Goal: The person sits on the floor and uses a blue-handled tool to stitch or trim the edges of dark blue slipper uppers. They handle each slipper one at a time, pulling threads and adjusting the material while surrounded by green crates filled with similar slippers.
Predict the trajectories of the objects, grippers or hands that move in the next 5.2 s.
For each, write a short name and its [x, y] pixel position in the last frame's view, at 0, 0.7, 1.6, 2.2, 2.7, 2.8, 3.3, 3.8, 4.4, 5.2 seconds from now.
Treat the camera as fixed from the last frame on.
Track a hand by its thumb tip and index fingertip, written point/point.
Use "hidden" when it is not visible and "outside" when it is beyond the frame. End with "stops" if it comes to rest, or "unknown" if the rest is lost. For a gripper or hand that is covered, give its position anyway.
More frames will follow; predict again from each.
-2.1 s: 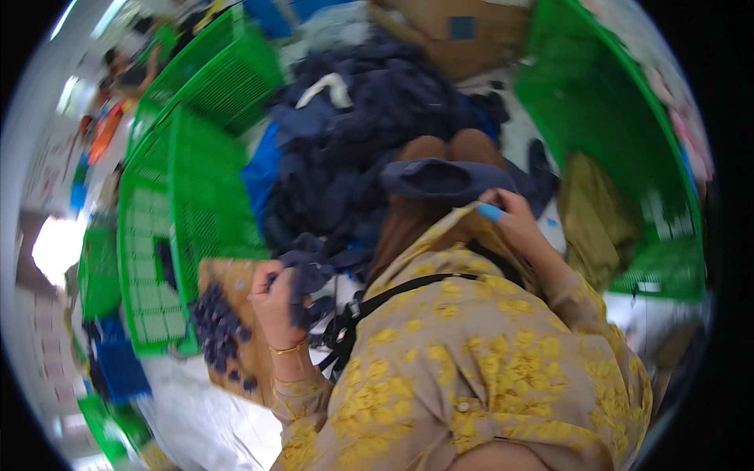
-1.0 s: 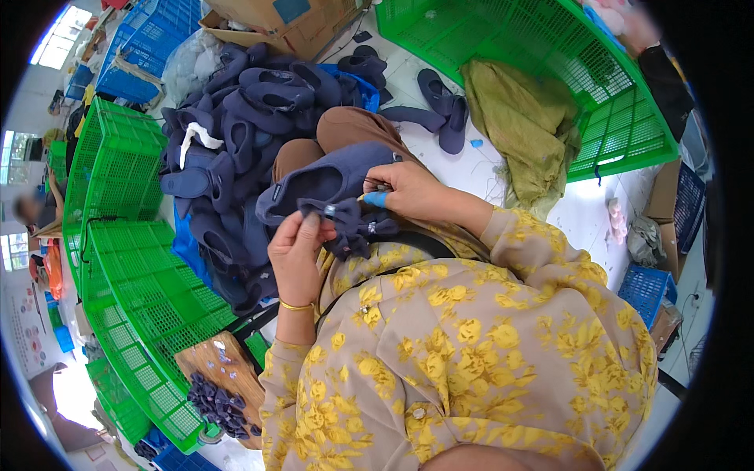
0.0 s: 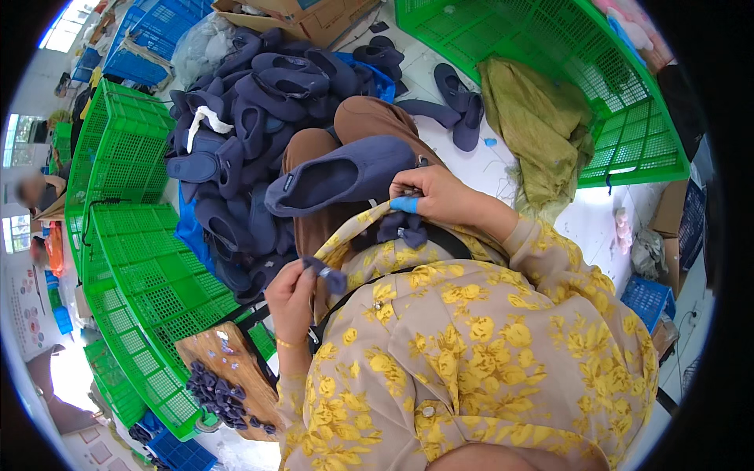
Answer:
black thread snips: [411, 190] [392, 219] [397, 245] [397, 257] [400, 264] [399, 264] [400, 268] [396, 263] [394, 259] [392, 257]
single navy fabric bow: [326, 274] [344, 232] [351, 258] [356, 261] [360, 266] [360, 266] [362, 267] stops
left hand: [311, 271]/[314, 266] [320, 229]/[317, 215] [346, 270]/[343, 253] [347, 271]/[344, 257] [349, 272]/[348, 259] [351, 274]/[350, 259] [354, 275]/[355, 260] [359, 277]/[355, 261] [361, 271]/[360, 256] [360, 270]/[361, 257]
right hand: [398, 208]/[397, 202] [367, 244]/[362, 233] [412, 241]/[371, 237] [409, 256]/[379, 253] [412, 263]/[406, 257] [412, 263]/[406, 257] [416, 265]/[404, 260] [415, 260]/[375, 265] [403, 255]/[370, 258] [393, 263]/[375, 262]

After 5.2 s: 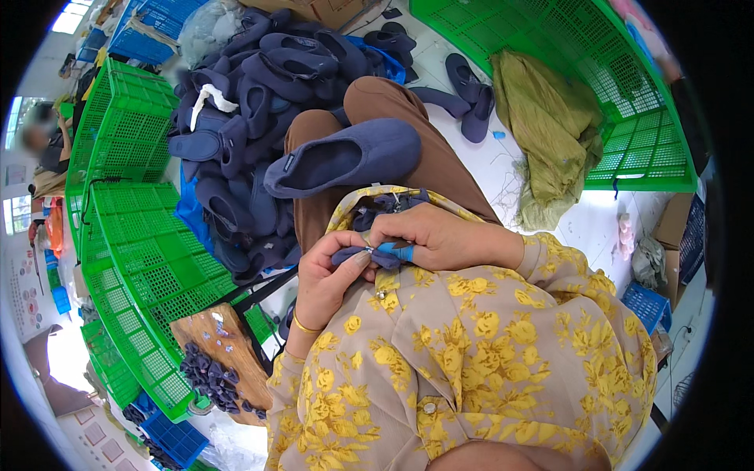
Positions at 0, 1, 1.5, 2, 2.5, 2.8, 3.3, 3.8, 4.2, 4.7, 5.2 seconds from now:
navy blue slipper: [343, 158] [343, 158] [343, 158] [343, 158] [343, 158] [343, 158] [333, 175] [343, 168] [341, 169] [340, 166] [348, 161]
black thread snips: [397, 244] [409, 213] [397, 231] [450, 164] [471, 178] [433, 184] [410, 152] [402, 162] [396, 161] [393, 163] [394, 169]
single navy fabric bow: [369, 253] [389, 243] [377, 239] [374, 231] [389, 209] [399, 179] [383, 150] [380, 165] [376, 165] stops
left hand: [363, 255]/[365, 242] [385, 246]/[384, 237] [372, 243]/[377, 227] [369, 238]/[372, 227] [374, 220]/[371, 213] [363, 196]/[365, 187] [358, 173]/[366, 171] [363, 176]/[367, 172] [360, 176]/[363, 172] [360, 168]/[363, 171] [368, 166]/[369, 172]
right hand: [397, 250]/[379, 248] [390, 226]/[381, 216] [391, 237]/[379, 230] [417, 172]/[415, 170] [440, 201]/[437, 169] [423, 195]/[416, 174] [392, 157]/[395, 157] [389, 170]/[392, 171] [387, 170]/[389, 166] stops

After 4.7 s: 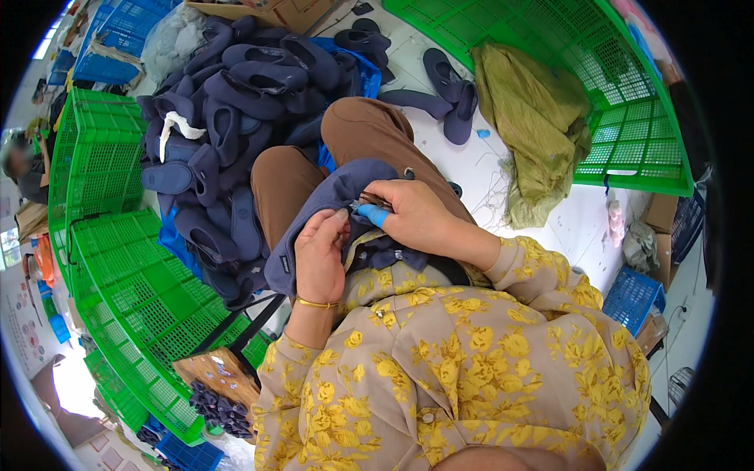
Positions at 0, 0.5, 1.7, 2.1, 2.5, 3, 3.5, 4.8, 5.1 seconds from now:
navy blue slipper: [318, 212] [325, 205] [332, 203] [328, 201] [327, 200] [324, 205] [317, 211] [327, 200] [327, 199]
black thread snips: [375, 201] [376, 209] [374, 223] [374, 220] [371, 222] [370, 211] [383, 190] [385, 224] [385, 224]
left hand: [340, 212]/[343, 214] [348, 208]/[349, 214] [340, 220]/[348, 209] [339, 221]/[345, 217] [338, 223]/[344, 213] [350, 227]/[357, 215] [354, 226]/[358, 212] stops
right hand: [368, 211]/[367, 201] [370, 215]/[372, 203] [377, 230]/[367, 218] [370, 223]/[362, 214] [367, 224]/[367, 209] [365, 212]/[358, 204] [368, 190]/[365, 182] [405, 223]/[373, 211] [395, 222]/[379, 214]

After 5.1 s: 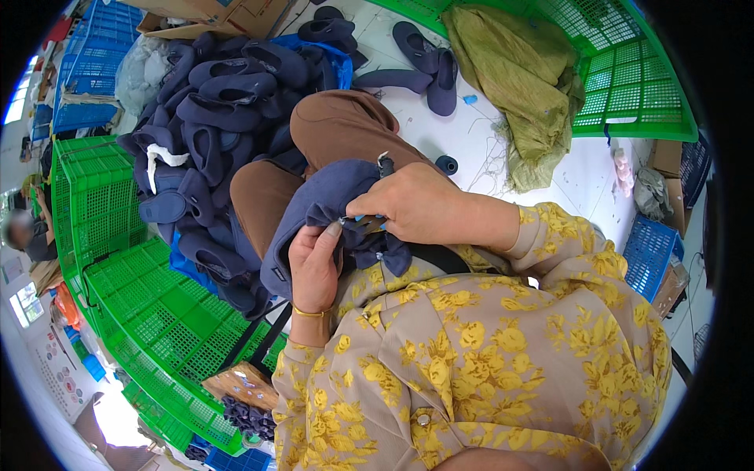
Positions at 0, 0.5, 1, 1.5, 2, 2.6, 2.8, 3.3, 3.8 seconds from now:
navy blue slipper: [306, 207] [306, 207] [302, 214] [301, 211] [299, 210] [298, 214] [295, 218] [292, 226] [250, 215]
black thread snips: [369, 221] [363, 223] [352, 231] [365, 198] [365, 187] [341, 208] [338, 194] [335, 183] [298, 188]
single navy fabric bow: [341, 220] [345, 217] [345, 216] [351, 211] [350, 208] [334, 202] [342, 202] [339, 216] [336, 233]
left hand: [333, 227]/[340, 210] [339, 221]/[341, 215] [346, 222]/[344, 224] [334, 216]/[344, 218] [337, 211]/[350, 209] [336, 214]/[344, 208] [336, 218]/[342, 208] [342, 220]/[343, 207] [323, 241]/[309, 237]
right hand: [379, 218]/[361, 213] [382, 221]/[370, 214] [376, 223]/[367, 216] [386, 192]/[357, 199] [380, 184]/[353, 193] [348, 209]/[330, 175] [341, 198]/[317, 176] [345, 216]/[322, 221] [274, 226]/[273, 224]

